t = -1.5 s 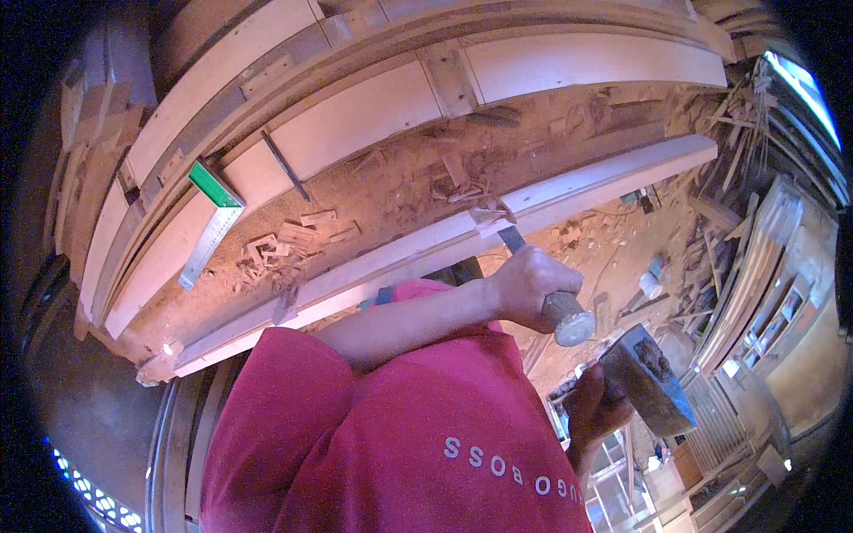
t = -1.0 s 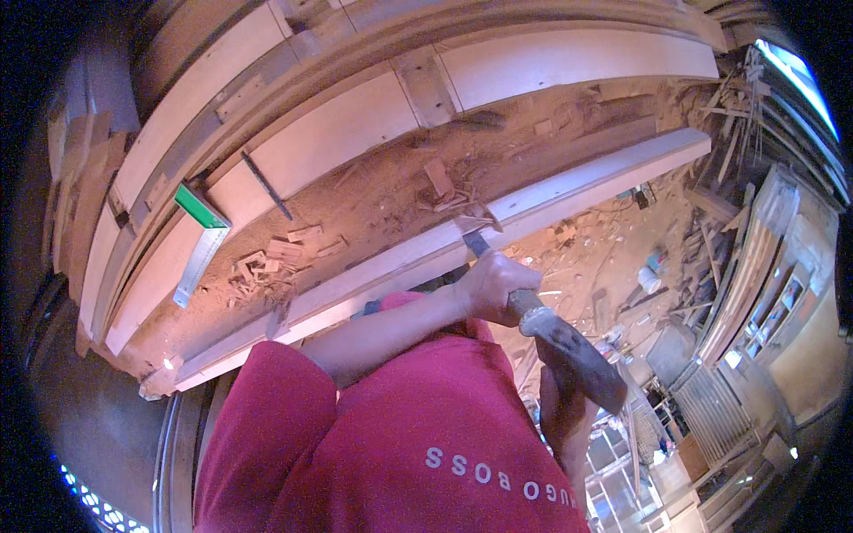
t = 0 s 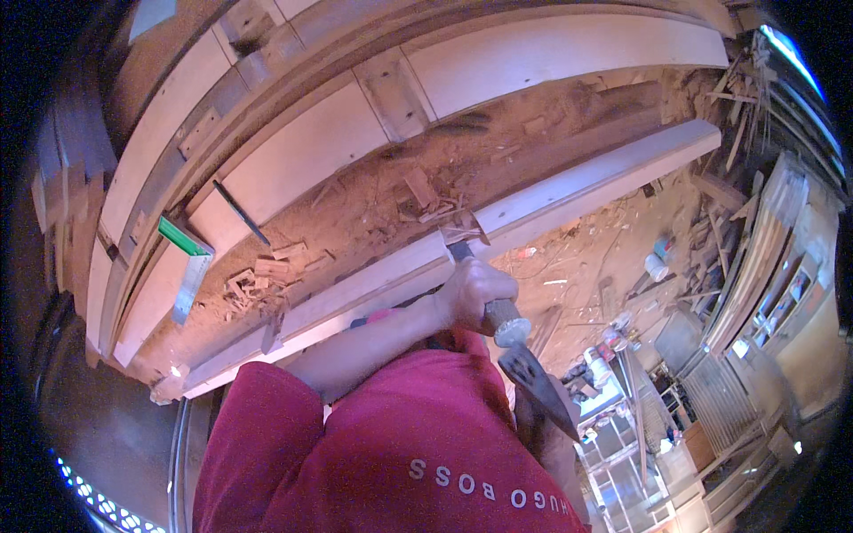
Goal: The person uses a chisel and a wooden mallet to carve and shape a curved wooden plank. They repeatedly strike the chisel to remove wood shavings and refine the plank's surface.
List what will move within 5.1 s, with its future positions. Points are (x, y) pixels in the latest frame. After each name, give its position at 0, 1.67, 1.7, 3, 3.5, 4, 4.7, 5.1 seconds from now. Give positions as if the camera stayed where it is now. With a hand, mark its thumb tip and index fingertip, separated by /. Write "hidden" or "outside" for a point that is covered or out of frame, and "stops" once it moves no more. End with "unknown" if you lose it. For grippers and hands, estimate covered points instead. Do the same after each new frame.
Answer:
wooden-handled chisel: (482, 288) (494, 263) (492, 263) (378, 307) (400, 268) (389, 320) (321, 336) (331, 367)
dark mallet with wedge-shaped head: (538, 397) (550, 370) (555, 376) (573, 392) (568, 389) (569, 380) (518, 384) (426, 404)
left hand: (507, 323)/(499, 306) (515, 291)/(508, 277) (513, 291)/(507, 276) (415, 312)/(406, 276) (441, 271)/(434, 236) (412, 326)/(399, 308) (331, 345)/(320, 314) (357, 392)/(365, 371)
right hand: (522, 388)/(528, 385) (527, 371)/(541, 355) (529, 372)/(543, 357) (563, 388)/(561, 388) (555, 387)/(556, 387) (562, 375)/(561, 376) (508, 380)/(509, 379) (424, 396)/(422, 397)

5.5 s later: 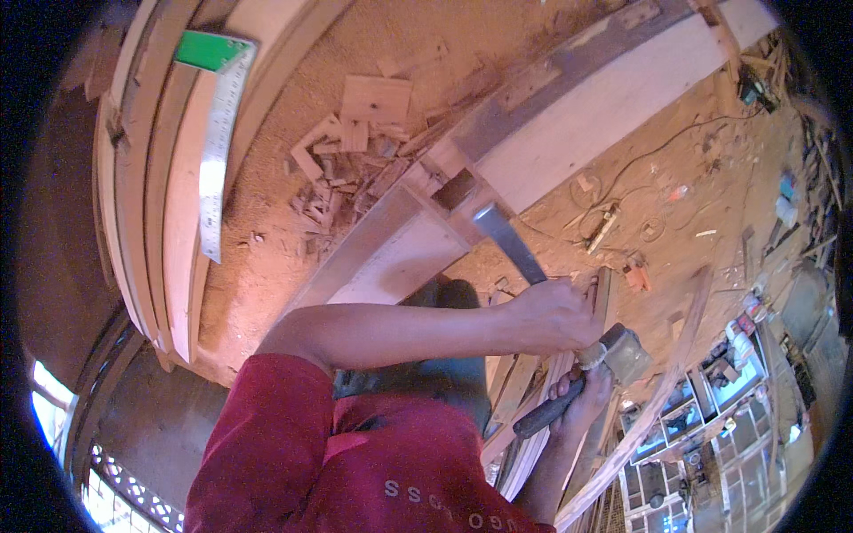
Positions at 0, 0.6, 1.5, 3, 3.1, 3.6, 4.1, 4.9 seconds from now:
wooden-handled chisel: (546, 290) (547, 281) (538, 278) (312, 88) (328, 93) (322, 77) (336, 62) (347, 64)
dark mallet with wedge-shaped head: (593, 374) (550, 379) (526, 366) (625, 248) (627, 208) outside outside outside
left hand: (575, 333)/(579, 324) (569, 329)/(567, 320) (569, 326)/(570, 318) (304, 38)/(307, 47) (319, 40)/(318, 53) (310, 15)/(299, 33) (323, 19)/(298, 36) (341, 22)/(289, 39)
right hand: (596, 364)/(591, 366) (545, 372)/(545, 373) (526, 354)/(527, 353) (591, 257)/(602, 257) (598, 230)/(607, 228) outside outside outside

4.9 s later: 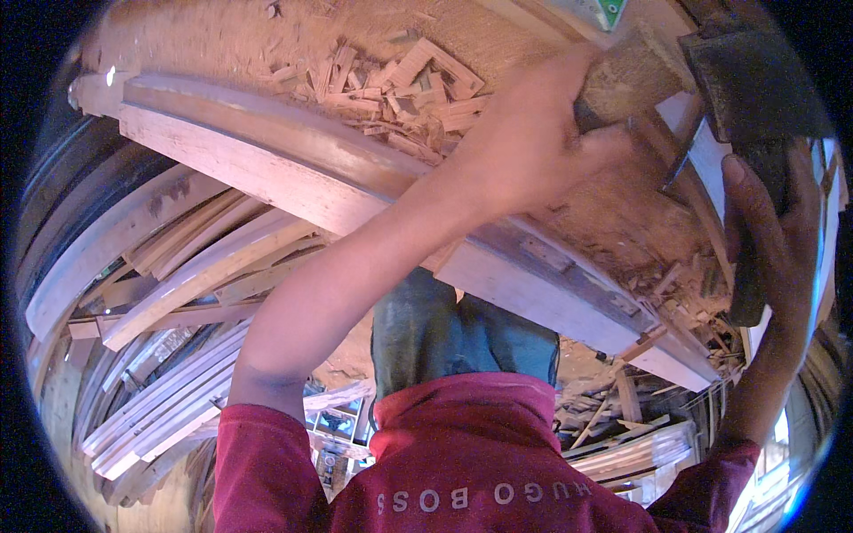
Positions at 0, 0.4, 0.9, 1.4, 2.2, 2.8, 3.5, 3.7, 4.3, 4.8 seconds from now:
wooden-handled chisel: (570, 133) (580, 136) (563, 141) (556, 138) (550, 126) (506, 85) (503, 91) (505, 90) (488, 86) (491, 91)
dark mallet with wedge-shaped head: (760, 147) (799, 182) (790, 180) (788, 169) (769, 158) (791, 191) (780, 191) (785, 192) (721, 140) (800, 199)
left hand: (625, 142)/(609, 53) (633, 143)/(622, 48) (625, 151)/(611, 71) (616, 144)/(605, 75) (604, 131)/(587, 72) (576, 63)/(553, 31) (586, 53)/(567, 26) (578, 57)/(567, 26) (564, 51)/(548, 12) (555, 59)/(541, 12)
right hand: (741, 157)/(754, 153) (790, 137)/(785, 152) (768, 154)/(772, 153) (759, 157)/(767, 138) (738, 143)/(743, 144) (758, 176)/(769, 146) (751, 181)/(765, 145) (754, 178)/(768, 139) (730, 156)/(754, 95) (739, 112)/(744, 67)

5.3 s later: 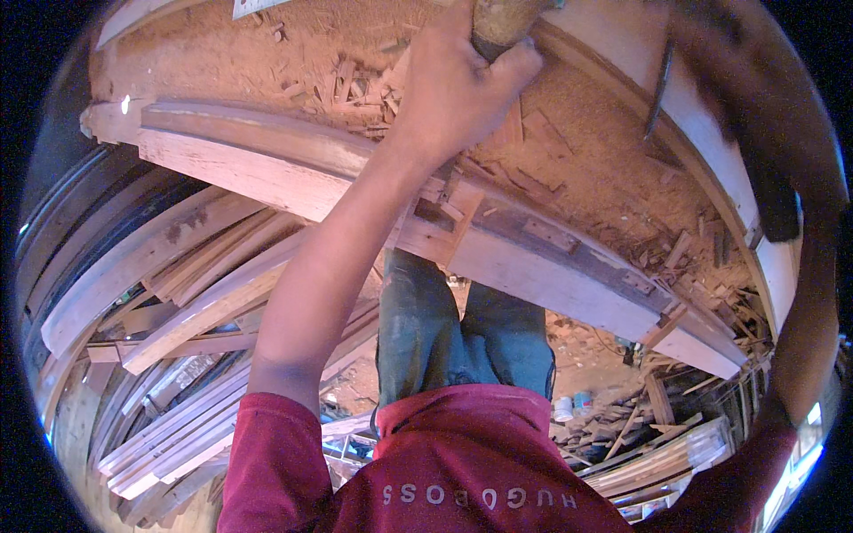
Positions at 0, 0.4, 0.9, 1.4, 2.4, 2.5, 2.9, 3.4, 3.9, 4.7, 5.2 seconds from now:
wooden-handled chisel: (473, 75) (474, 80) (475, 81) (488, 78) (486, 84) (478, 91) (480, 94) (472, 102) (477, 105) (455, 138) (395, 332)
dark mallet with wedge-shaped head: (746, 113) (725, 59) (754, 123) (750, 136) (749, 127) (677, 54) (731, 84) (680, 59) (666, 66) (707, 109) (579, 313)
left hand: (520, 46)/(509, 23) (530, 51)/(510, 18) (527, 55)/(511, 23) (538, 54)/(519, 24) (538, 64)/(511, 27) (527, 71)/(500, 33) (529, 80)/(504, 45) (515, 89)/(489, 52) (519, 89)/(496, 58) (506, 119)/(492, 100) (403, 343)/(434, 301)
right hand: (652, 34)/(659, 8) (665, 29)/(669, 10) (690, 43)/(693, 31) (698, 17)/(697, 22) outside/(686, 12) (650, 18)/(657, 16) (697, 17)/(689, 32) (681, 27)/outside (667, 56)/(634, 4) (667, 65)/(672, 58) (547, 318)/(557, 320)

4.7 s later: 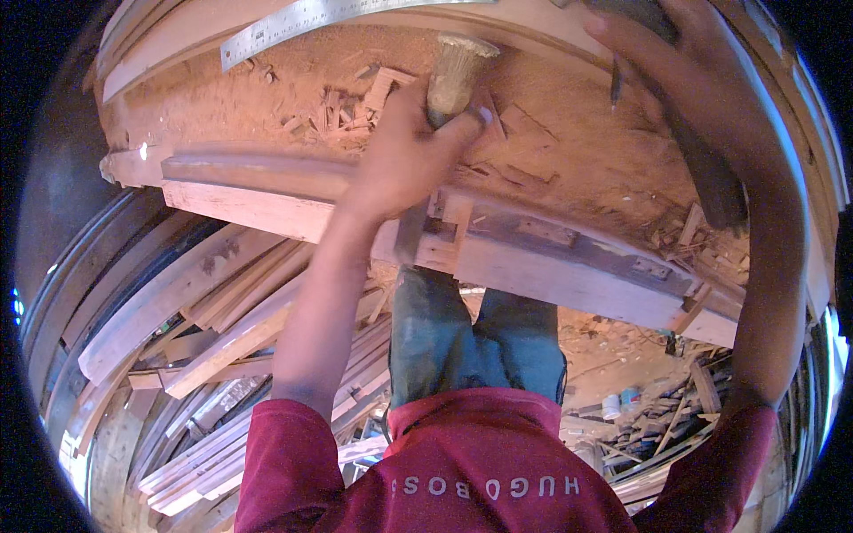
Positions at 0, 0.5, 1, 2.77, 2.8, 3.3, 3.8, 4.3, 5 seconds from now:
wooden-handled chisel: (432, 147) (415, 338) (425, 309) (412, 315) (412, 315) (415, 335) (382, 279) (379, 244) (375, 196)
dark mallet with wedge-shaped head: (653, 53) (590, 299) (560, 333) (402, 411) (402, 414) (402, 418) (508, 396) outside (464, 478)
left hand: (473, 119)/(461, 104) (425, 348)/(449, 304) (439, 312)/(439, 285) (405, 352)/(411, 344) (404, 353)/(410, 345) (409, 369)/(426, 360) (426, 284)/(419, 269) (397, 256)/(392, 235) (422, 189)/(417, 148)
right hand: (589, 20)/(606, 13) (558, 308)/(570, 309) (528, 321)/(541, 328) (400, 400)/(399, 392) (398, 403)/(396, 393) (401, 404)/(391, 398) (472, 389)/(487, 394) (438, 451)/(484, 447) (437, 445)/(479, 424)

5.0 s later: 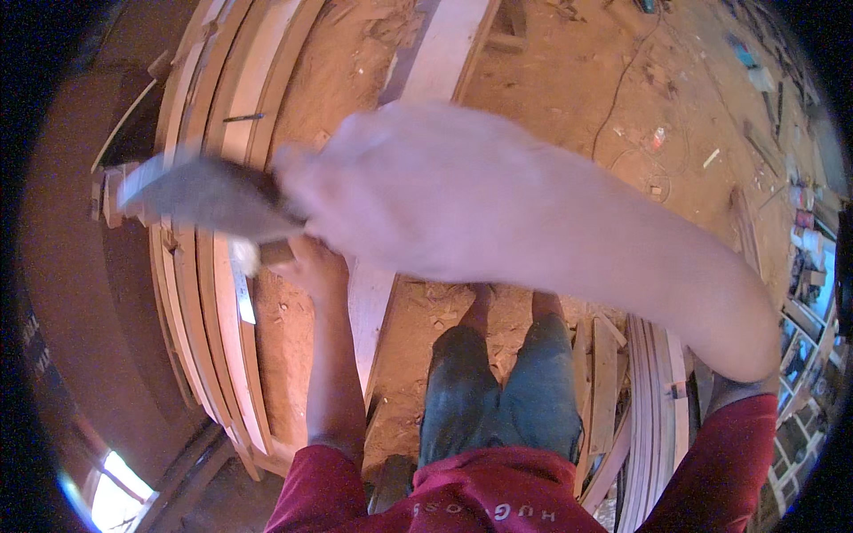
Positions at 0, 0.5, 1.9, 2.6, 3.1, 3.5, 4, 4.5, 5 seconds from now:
wooden-handled chisel: (296, 247) (296, 233) (463, 263) (460, 275) (447, 271) (457, 276) (455, 272) (450, 267) (436, 262)
dark mallet with wedge-shaped head: (240, 200) (457, 149) (597, 293) (582, 334) (564, 334) (572, 338) (573, 339) (583, 337) (568, 321)
left hand: (284, 217)/(273, 217) (283, 193)/(276, 204) (505, 302)/(520, 263) (487, 307)/(489, 288) (474, 300)/(475, 282) (484, 307)/(484, 286) (477, 302)/(483, 279) (472, 292)/(475, 274) (465, 287)/(465, 272)
right hand: (335, 231)/(336, 184) (432, 177)/(459, 164) (578, 297)/(582, 302) (554, 342)/(558, 344) (528, 346)/(538, 344) (539, 346)/(546, 344) (538, 348)/(547, 339) (529, 344)/(536, 330) (539, 334)/(545, 332)

